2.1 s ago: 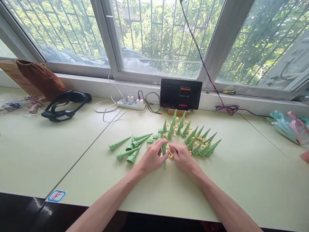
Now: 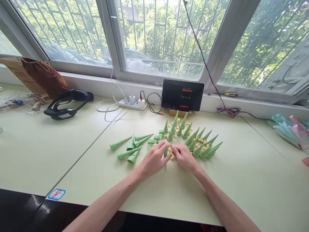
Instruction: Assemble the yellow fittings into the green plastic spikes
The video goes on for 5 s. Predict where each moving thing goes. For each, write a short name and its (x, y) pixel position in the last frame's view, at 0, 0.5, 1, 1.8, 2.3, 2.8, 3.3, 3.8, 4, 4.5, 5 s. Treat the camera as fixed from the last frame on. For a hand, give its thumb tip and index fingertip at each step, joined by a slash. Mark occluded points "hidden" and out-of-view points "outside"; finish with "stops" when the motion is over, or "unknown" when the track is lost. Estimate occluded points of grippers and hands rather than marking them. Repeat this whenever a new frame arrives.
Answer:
left hand: (169, 153)/(173, 149) (167, 153)/(169, 144) (167, 153)/(171, 146) (167, 152)/(170, 146) (168, 153)/(171, 147) stops
right hand: (171, 146)/(178, 156) (170, 147)/(175, 155) (170, 147)/(176, 155) (170, 147)/(172, 154) (171, 148)/(173, 156) (171, 147)/(177, 156) stops

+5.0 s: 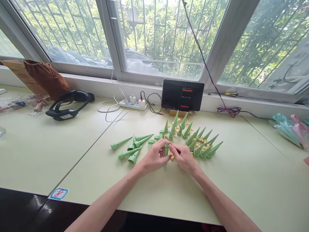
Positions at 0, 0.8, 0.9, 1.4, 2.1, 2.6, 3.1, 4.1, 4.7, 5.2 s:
green plastic spike: (166, 153) (167, 155) (167, 155) (162, 151) (163, 153) (163, 159) (162, 156) stops
green plastic spike: (120, 143) (120, 143) (120, 143) (120, 143) (120, 143) (120, 143) (123, 141) (127, 137) (165, 140) (164, 142)
left hand: (170, 155)/(173, 147) (172, 156)/(173, 147) (170, 155)/(172, 147) (163, 151)/(169, 146) (165, 150)/(170, 147) (163, 145)/(165, 146) (131, 133)/(131, 134) (124, 141)/(129, 136) (166, 132)/(167, 131) (165, 134)/(163, 133)
right hand: (170, 146)/(177, 156) (172, 145)/(175, 158) (173, 144)/(175, 157) (178, 140)/(180, 152) (178, 141)/(180, 150) (171, 144)/(177, 153) (169, 146)/(177, 155) (169, 145)/(177, 155) (168, 148)/(168, 147) (168, 148)/(171, 142)

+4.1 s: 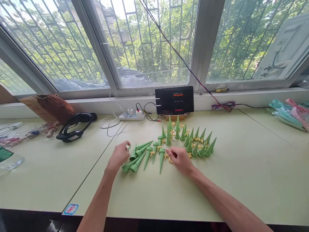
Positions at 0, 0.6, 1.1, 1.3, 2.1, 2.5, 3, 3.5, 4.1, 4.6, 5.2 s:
green plastic spike: (128, 148) (158, 146) (159, 147) (163, 145) (161, 142) (156, 145) (158, 149) (159, 149) (161, 148) stops
small yellow fitting: hidden hidden hidden hidden hidden hidden (172, 158) (172, 155) (171, 148) (171, 146) (171, 145)
left hand: (127, 152)/(131, 147) (162, 137)/(163, 136) (161, 140)/(160, 139) (163, 140)/(159, 138) (167, 144)/(168, 138) (161, 139)/(162, 137) (164, 141)/(164, 139) (164, 141)/(164, 139) (166, 143)/(165, 140) (167, 143)/(165, 144) (166, 142)/(165, 143)
right hand: (167, 150)/(176, 158) (166, 152)/(167, 152) (166, 153)/(168, 147) (173, 146)/(173, 143) (175, 144)/(173, 143) (172, 153)/(175, 159) (172, 160)/(177, 162) (173, 158)/(177, 162) (173, 146)/(173, 150) (174, 145)/(171, 147) (174, 145)/(172, 145)

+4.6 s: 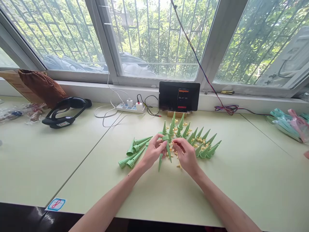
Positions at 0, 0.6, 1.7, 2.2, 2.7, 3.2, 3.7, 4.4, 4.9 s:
right hand: (176, 144)/(173, 145) (176, 143)/(174, 143) (174, 144)/(174, 149) (174, 144)/(177, 153) (173, 144)/(174, 151) (175, 144)/(175, 151) (175, 143)/(178, 152) (175, 143)/(181, 153) (173, 145)/(172, 144)

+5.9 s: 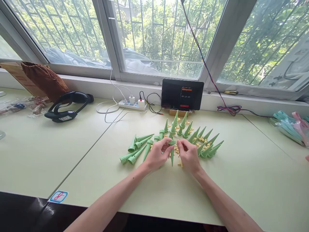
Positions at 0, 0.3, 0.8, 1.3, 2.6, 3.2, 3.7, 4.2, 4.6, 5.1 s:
left hand: (174, 147)/(174, 144) (174, 148)/(175, 146) (171, 140)/(170, 139) (172, 140)/(171, 139) (172, 140)/(170, 139) (173, 142)/(171, 141) (176, 148)/(175, 147) (174, 141)/(172, 141) (171, 140)/(170, 139) (173, 143)/(171, 141)
right hand: (178, 142)/(180, 150) (177, 142)/(178, 144) (174, 144)/(173, 141) (174, 144)/(173, 148) (176, 142)/(175, 146) (176, 143)/(176, 148) (177, 142)/(184, 152) (176, 142)/(174, 143) (174, 144)/(173, 146) (176, 143)/(179, 153)

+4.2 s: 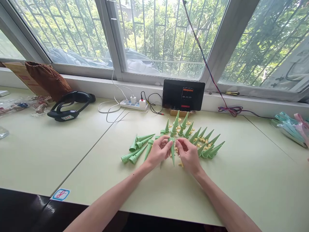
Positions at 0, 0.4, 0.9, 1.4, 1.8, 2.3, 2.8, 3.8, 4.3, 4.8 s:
right hand: (177, 142)/(175, 143) (175, 144)/(174, 146) (176, 143)/(179, 154) (176, 142)/(183, 153) (175, 144)/(174, 143) (176, 144)/(175, 143) (179, 141)/(183, 152) (176, 142)/(173, 144) (177, 142)/(178, 150) (177, 141)/(183, 151)

